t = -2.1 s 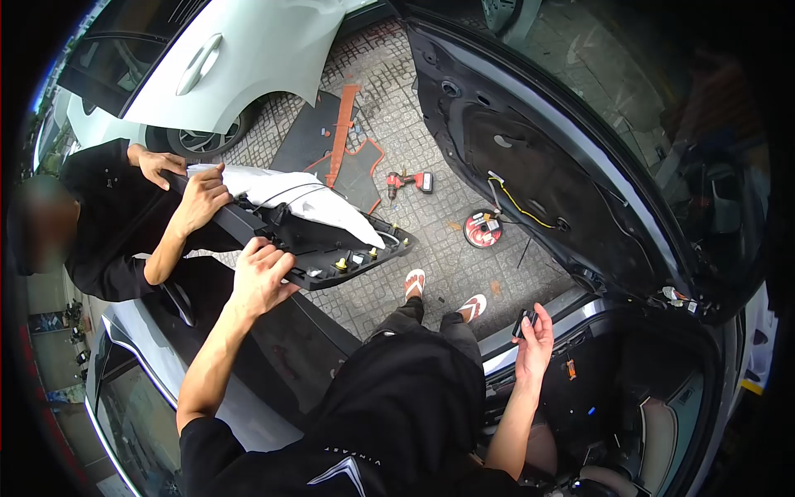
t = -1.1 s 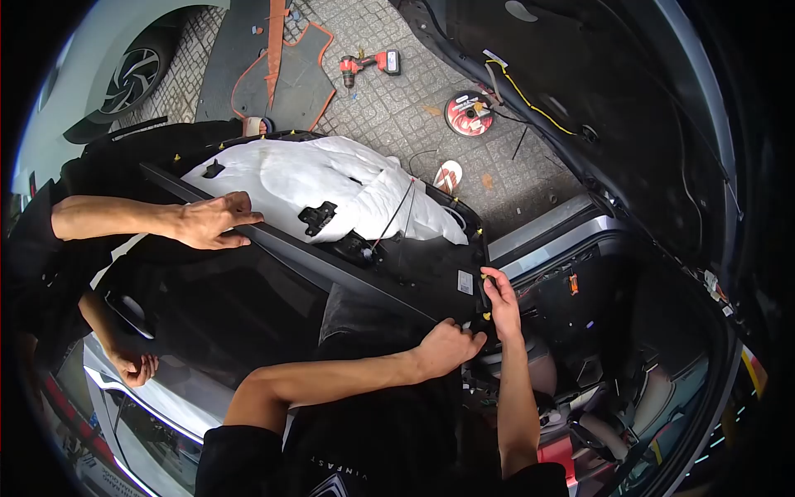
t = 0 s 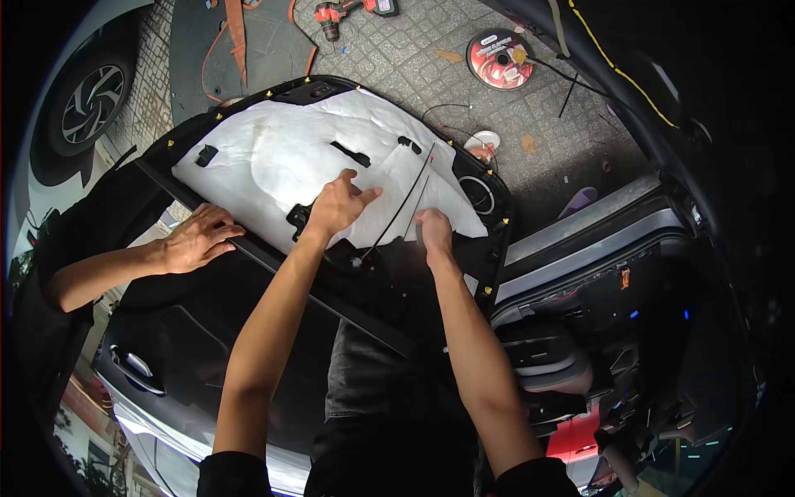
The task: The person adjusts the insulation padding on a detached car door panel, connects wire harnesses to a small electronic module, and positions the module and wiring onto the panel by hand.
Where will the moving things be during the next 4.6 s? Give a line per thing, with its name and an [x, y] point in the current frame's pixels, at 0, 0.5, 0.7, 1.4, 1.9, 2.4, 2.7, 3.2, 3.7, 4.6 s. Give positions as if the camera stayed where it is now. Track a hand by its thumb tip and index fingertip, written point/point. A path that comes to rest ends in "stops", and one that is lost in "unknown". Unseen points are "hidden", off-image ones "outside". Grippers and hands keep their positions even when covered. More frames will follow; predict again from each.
white insulation padding: [329, 164] [336, 170] [338, 169] [338, 183] [330, 176] [328, 178] [326, 176] [325, 178] [323, 177] [313, 170]
small black electronic module: [471, 294] [466, 277] [514, 316] hidden hidden hidden hidden hidden hidden hidden
thin black wire with red band and white plug: [402, 205] [470, 246] [529, 306] [448, 347] [411, 293] [383, 280] hidden hidden hidden hidden
left hand: [375, 190]/[351, 174] [386, 209]/[387, 200] [404, 239]/[409, 225] [370, 249]/[347, 234] [366, 208]/[364, 191] [349, 205]/[356, 199] [356, 243]/[356, 243] [370, 229]/[366, 225] [363, 222]/[370, 215] [363, 202]/[372, 196]
right hand: [423, 210]/[415, 218] [461, 253]/[458, 244] [528, 300]/[518, 285] [462, 367]/[451, 362] [420, 314]/[436, 325] [365, 238]/[366, 260] [358, 257]/[369, 261] [365, 253]/[374, 245] [369, 249]/[379, 244] [369, 169]/[368, 164]

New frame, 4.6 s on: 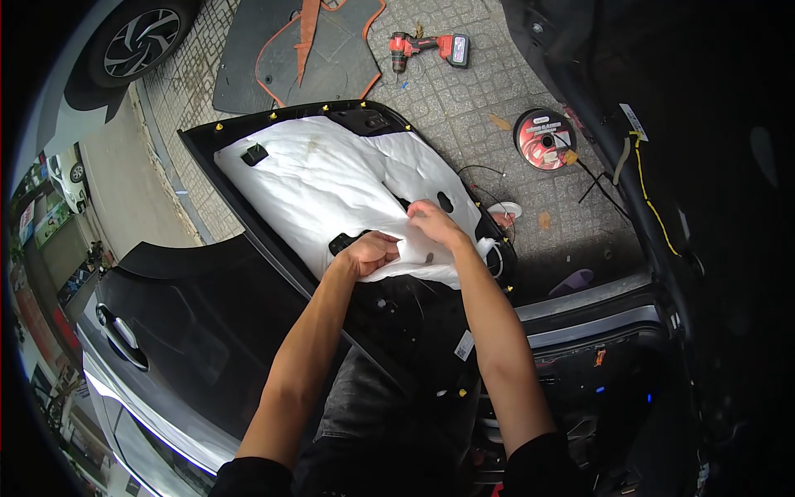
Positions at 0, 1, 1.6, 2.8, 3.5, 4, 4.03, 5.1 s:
small black electronic module: hidden hidden hidden hidden [433, 219] [422, 229] [421, 230] [437, 210]
left hand: [401, 250]/[410, 246] [396, 234]/[391, 237] [394, 230]/[390, 230] [395, 233]/[386, 230] [423, 295]/[391, 282] [413, 299]/[385, 281] [413, 281]/[387, 265] [395, 286]/[398, 269]
right hand: [412, 219]/[411, 213] [394, 208]/[410, 220] [392, 212]/[406, 225] [397, 212]/[403, 222] [408, 209]/[410, 202] [412, 201]/[415, 197] [412, 201]/[415, 198] [414, 190]/[418, 181]

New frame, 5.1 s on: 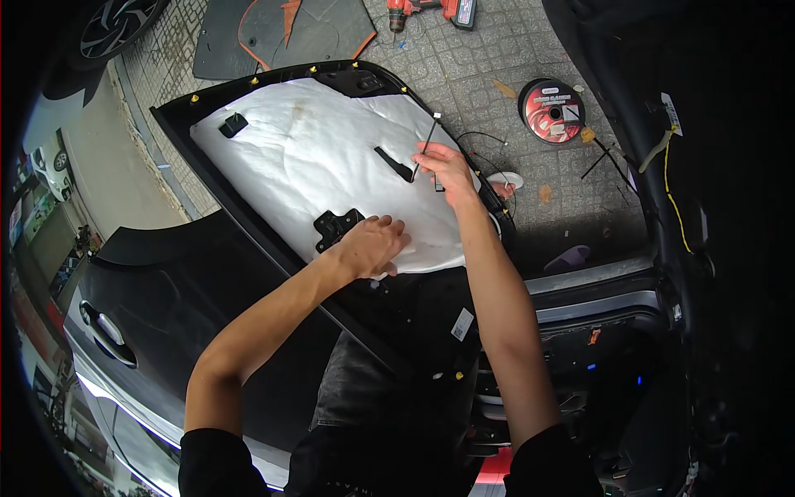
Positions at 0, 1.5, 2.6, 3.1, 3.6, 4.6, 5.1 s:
white insulation padding: [348, 176] [358, 178] [366, 178] [384, 180] [376, 193] [372, 180] [376, 179]
small black electronic module: [440, 181] [477, 184] hidden hidden [561, 262] hidden hidden
thin black wire with red band and white plug: [425, 147] [461, 162] [429, 152] [443, 153] [443, 153] [443, 153] [434, 152]
left hand: [394, 267]/[396, 248] [420, 234]/[421, 226] [418, 166]/[408, 163] [457, 280]/[461, 256] [461, 284]/[462, 249] [448, 183]/[451, 174] [429, 193]/[396, 179]
right hand: [415, 158]/[419, 149] [475, 151]/[475, 157] [507, 213]/[518, 207] [499, 197]/[500, 190] [580, 245]/[568, 233] [472, 235]/[469, 230] [476, 237]/[470, 234]

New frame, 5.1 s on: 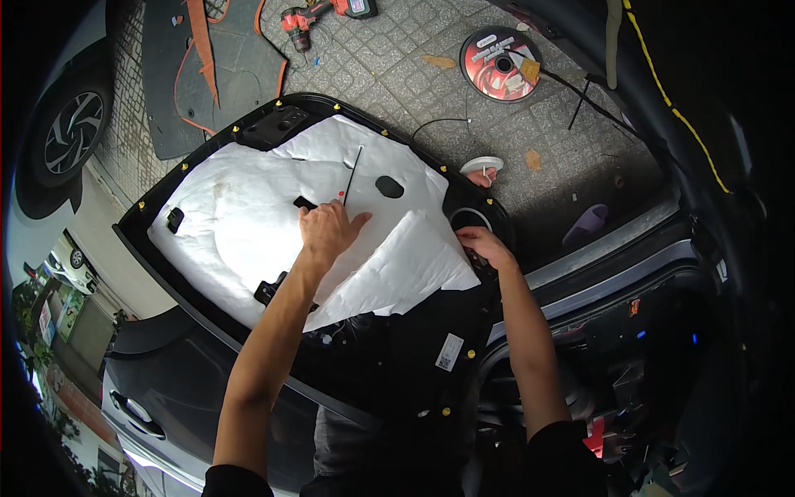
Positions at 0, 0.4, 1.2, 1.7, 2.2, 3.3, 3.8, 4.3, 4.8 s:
white insulation padding: [308, 226] [307, 225] [316, 242] [316, 236] [314, 241] [305, 245] stops
small black electronic module: hidden hidden hidden hidden hidden [480, 320] [476, 352] [507, 327] [484, 328]
thin black wire with red band and white plug: [352, 176] [341, 160] [346, 179] stops
wire harness with red connector: hidden hidden hidden hidden hidden hidden [430, 378] [472, 343] [468, 344]
left hand: [370, 220]/[333, 216] [358, 208]/[335, 212] [443, 355]/[444, 337] [446, 306]/[448, 290] [438, 310]/[439, 294] [326, 351]/[330, 338] [427, 380]/[430, 371] [461, 356]/[467, 345] [461, 356]/[463, 346]
right hand: [458, 241]/[452, 239] [458, 238]/[452, 237] [467, 262]/[460, 262] [466, 259]/[459, 248] [467, 249]/[461, 230] [473, 318]/[472, 298] [473, 358]/[486, 327] [525, 326]/[524, 298] [502, 325]/[496, 298]

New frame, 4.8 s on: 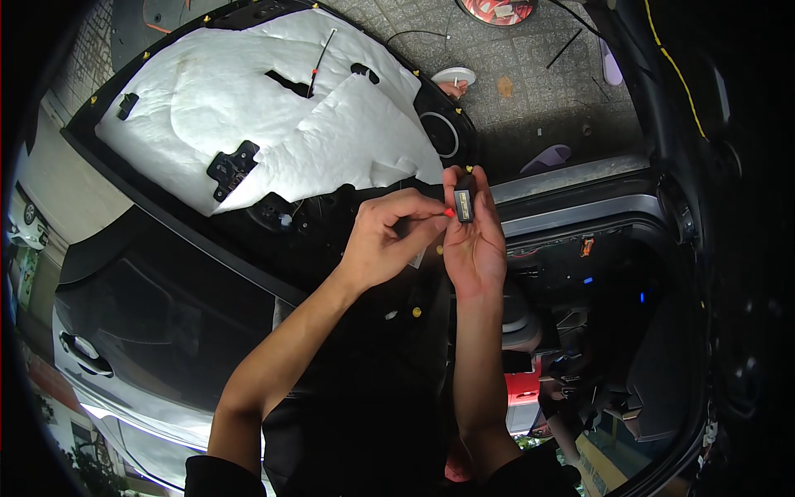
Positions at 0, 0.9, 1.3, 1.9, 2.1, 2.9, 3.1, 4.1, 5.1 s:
small black electronic module: [465, 200] [456, 199] [464, 195] [471, 194] [476, 189] [480, 189] [478, 187] [476, 198] [470, 205]
wire harness with red connector: [448, 212] [439, 206] [436, 204] [432, 201] [422, 187] [452, 187] [455, 189] [450, 208] [451, 217]
left hand: [440, 227]/[443, 215] [433, 220]/[434, 209] [421, 205]/[417, 178] [438, 206]/[461, 161] [442, 194]/[447, 153] [443, 191]/[445, 183] [442, 195]/[445, 186] [437, 212]/[442, 206] [446, 218]/[447, 211]
right hand: [484, 198]/[478, 171] [473, 199]/[472, 168] [481, 197]/[475, 170] [489, 198]/[487, 168] [492, 196]/[493, 167] [498, 195]/[492, 166] [493, 192]/[493, 167] [474, 198]/[495, 179] [474, 209]/[484, 183]

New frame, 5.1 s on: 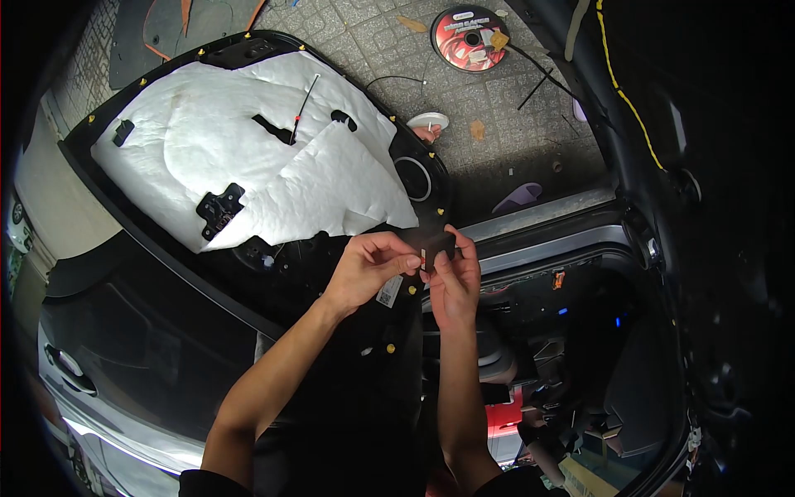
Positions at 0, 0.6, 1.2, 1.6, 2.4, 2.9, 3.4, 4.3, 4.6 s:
small black electronic module: [436, 251] [432, 257] [390, 235] [386, 250] [356, 267] [346, 249] hidden hidden hidden
thin black wire with white plug: [394, 77] [394, 77] [394, 77] [394, 77] [396, 74] [411, 39] [439, 103] hidden hidden
black door cable with yellow connector: [542, 68] [542, 68] [542, 68] [514, 102] [535, 79] stops
left hand: [414, 263]/[415, 257] [417, 267]/[418, 264] [392, 253]/[390, 237] [384, 258]/[387, 242] [365, 272]/[369, 268] [356, 258]/[362, 251] [362, 258]/[363, 251] [362, 251]/[371, 223] [369, 241]/[368, 224]
right hand: [440, 255]/[449, 230] [430, 263]/[444, 237] [461, 197]/[472, 178] [529, 92]/[522, 92] [381, 97]/[383, 95] [400, 52]/[399, 52] [446, 119]/[441, 116] [410, 185]/[405, 183] [397, 187]/[389, 183]

